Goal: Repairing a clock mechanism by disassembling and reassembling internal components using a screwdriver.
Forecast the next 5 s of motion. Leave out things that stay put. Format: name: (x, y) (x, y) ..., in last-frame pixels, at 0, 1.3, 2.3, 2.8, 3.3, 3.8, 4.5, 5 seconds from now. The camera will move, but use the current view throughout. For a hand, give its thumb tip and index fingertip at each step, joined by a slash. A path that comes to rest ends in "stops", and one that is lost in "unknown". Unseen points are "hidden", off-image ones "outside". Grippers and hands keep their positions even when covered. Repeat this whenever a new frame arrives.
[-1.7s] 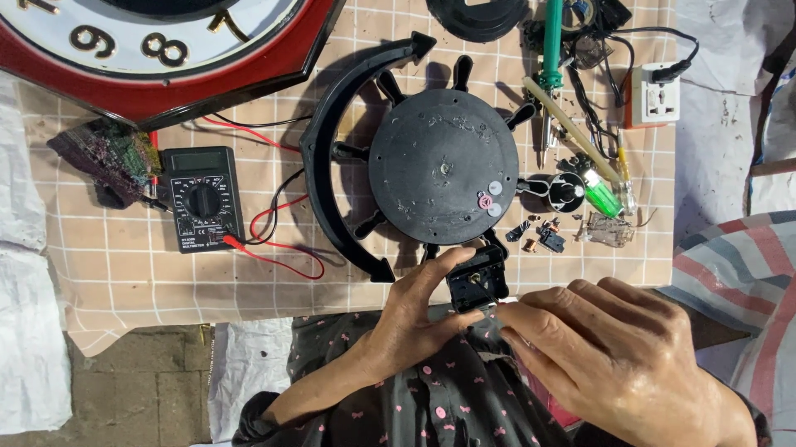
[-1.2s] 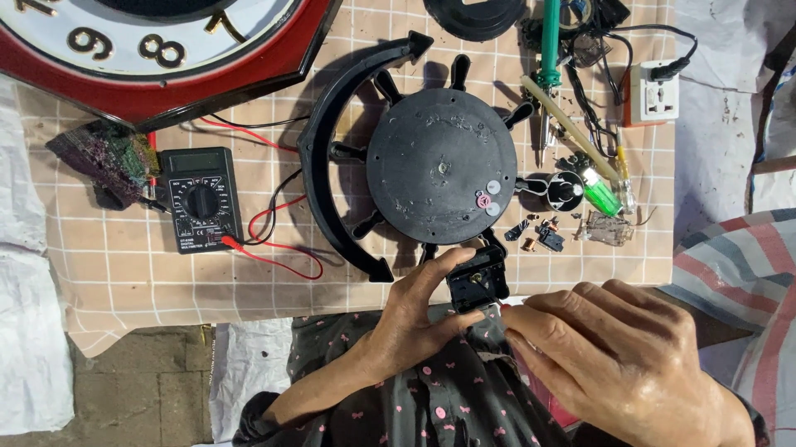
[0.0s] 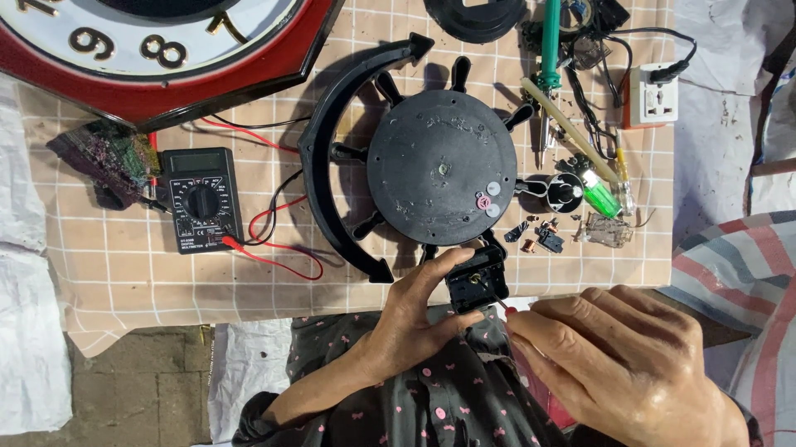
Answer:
red and clear screwdriver: (509, 310) (505, 314) (517, 317) (545, 321) stops
right hand: (507, 334)/(514, 321) (506, 333)/(505, 325) (523, 330)/(526, 327) (551, 330)/(557, 325) (544, 333)/(555, 327) (544, 330)/(550, 323) (541, 330)/(552, 326) (544, 335)/(550, 325)

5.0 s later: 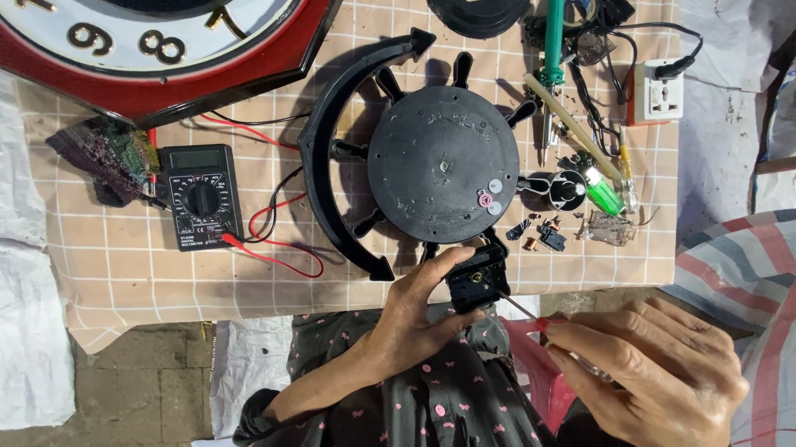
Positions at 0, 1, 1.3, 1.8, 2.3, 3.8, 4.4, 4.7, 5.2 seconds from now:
red and clear screwdriver: (541, 323) (540, 322) (540, 322) (537, 324) (533, 322) (518, 319) (533, 325) stops
right hand: (545, 336)/(551, 326) (542, 334)/(553, 327) (542, 330)/(553, 327) (538, 334)/(548, 327) (536, 334)/(546, 327) (526, 322)/(532, 321) (534, 330)/(544, 324) (545, 324)/(553, 326) (539, 323)/(543, 321)

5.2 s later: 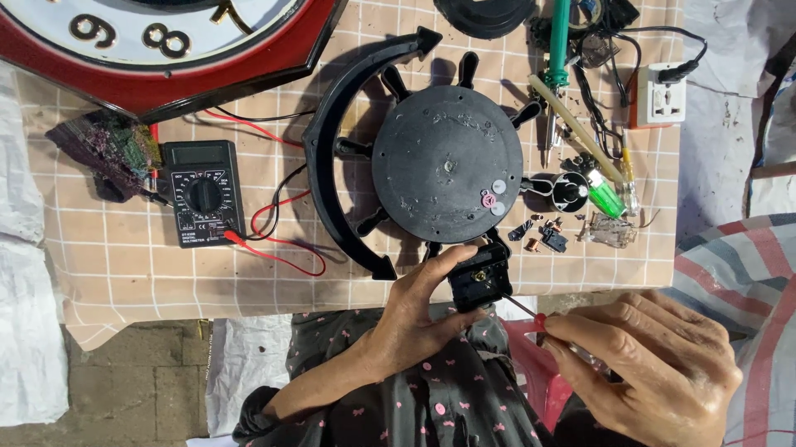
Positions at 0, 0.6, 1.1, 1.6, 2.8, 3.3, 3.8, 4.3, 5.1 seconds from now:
black square clock movement case: (480, 277) (480, 277) (480, 277) (479, 278) (463, 259) (454, 235) (463, 205) (451, 198) (447, 198)
red and clear screwdriver: (541, 320) (551, 320) (543, 318) (542, 312) hidden hidden hidden (652, 283) (606, 234)
left hand: (483, 312)/(472, 249) (484, 311)/(472, 249) (483, 313)/(472, 249) (484, 314)/(473, 248) (470, 294)/(450, 229) (468, 267)/(441, 207) (477, 236)/(449, 175) (463, 227)/(436, 174) (459, 228)/(431, 173)
right hand: (547, 323)/(551, 321) (556, 323)/(565, 324) (554, 321)/(557, 320) (555, 313)/(552, 310) (591, 379)/(591, 379) unknown

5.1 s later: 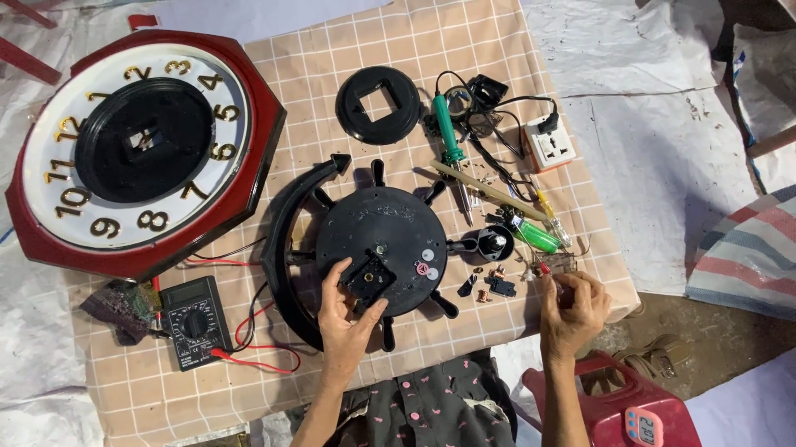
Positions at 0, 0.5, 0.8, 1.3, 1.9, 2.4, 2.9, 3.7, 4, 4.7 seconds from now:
yellowish glue stick: (490, 190) (490, 190) (490, 190) (490, 190) (490, 190) (490, 190) (493, 193) (497, 158) (491, 174) (491, 174)
right hand: (549, 276)/(561, 277) (548, 277)/(559, 276) (555, 279)/(561, 276) (563, 279)/(566, 275) (567, 282)/(568, 272) (564, 282)/(568, 271) (542, 221)/(548, 213) (519, 180)/(531, 175) (471, 208)/(485, 203) (527, 182)/(531, 180)

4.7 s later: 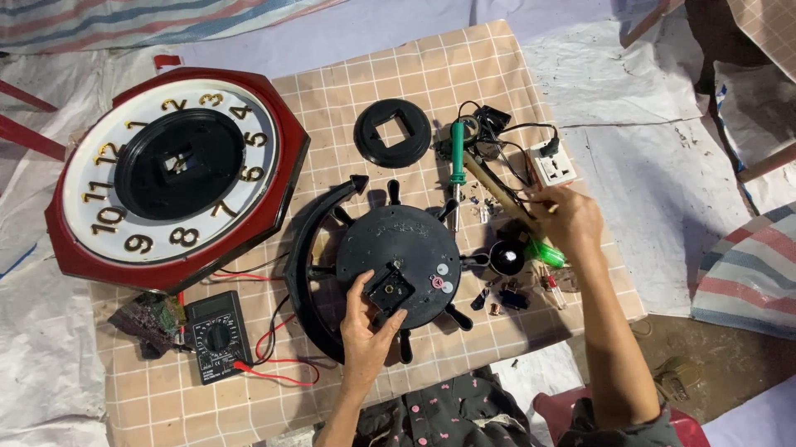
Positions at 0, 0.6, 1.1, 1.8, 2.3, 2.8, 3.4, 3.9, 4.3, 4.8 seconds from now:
small black plastic plate: (514, 299) (514, 299) (514, 299) (514, 299) (514, 299) (514, 299) (514, 299) (514, 303) (531, 302) (531, 300)
right hand: (531, 201)/(535, 199) (508, 206)/(520, 197) (508, 203)/(518, 187) (510, 201)/(514, 188) (553, 224)/(551, 217) (631, 294)/(633, 286) (552, 311)/(551, 304) (519, 313)/(526, 303) (533, 315)/(543, 306) (532, 314)/(544, 301)

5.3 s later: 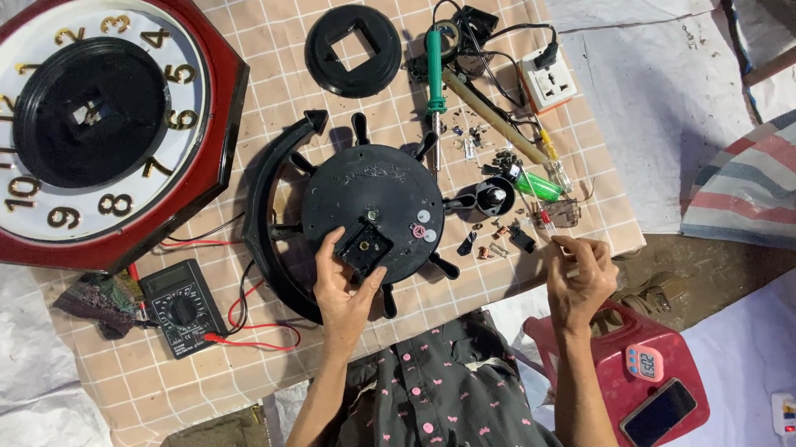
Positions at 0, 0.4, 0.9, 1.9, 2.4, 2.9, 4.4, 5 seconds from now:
small black plastic plate: (522, 240) (522, 240) (522, 239) (520, 241) (509, 243) (500, 241) stops
right hand: (556, 246)/(557, 243) (518, 260)/(518, 257) (533, 253)/(540, 240) (536, 248)/(539, 246) (522, 249)/(529, 245) (497, 251)/(498, 248) (375, 251)/(372, 250) (368, 253)/(368, 256)

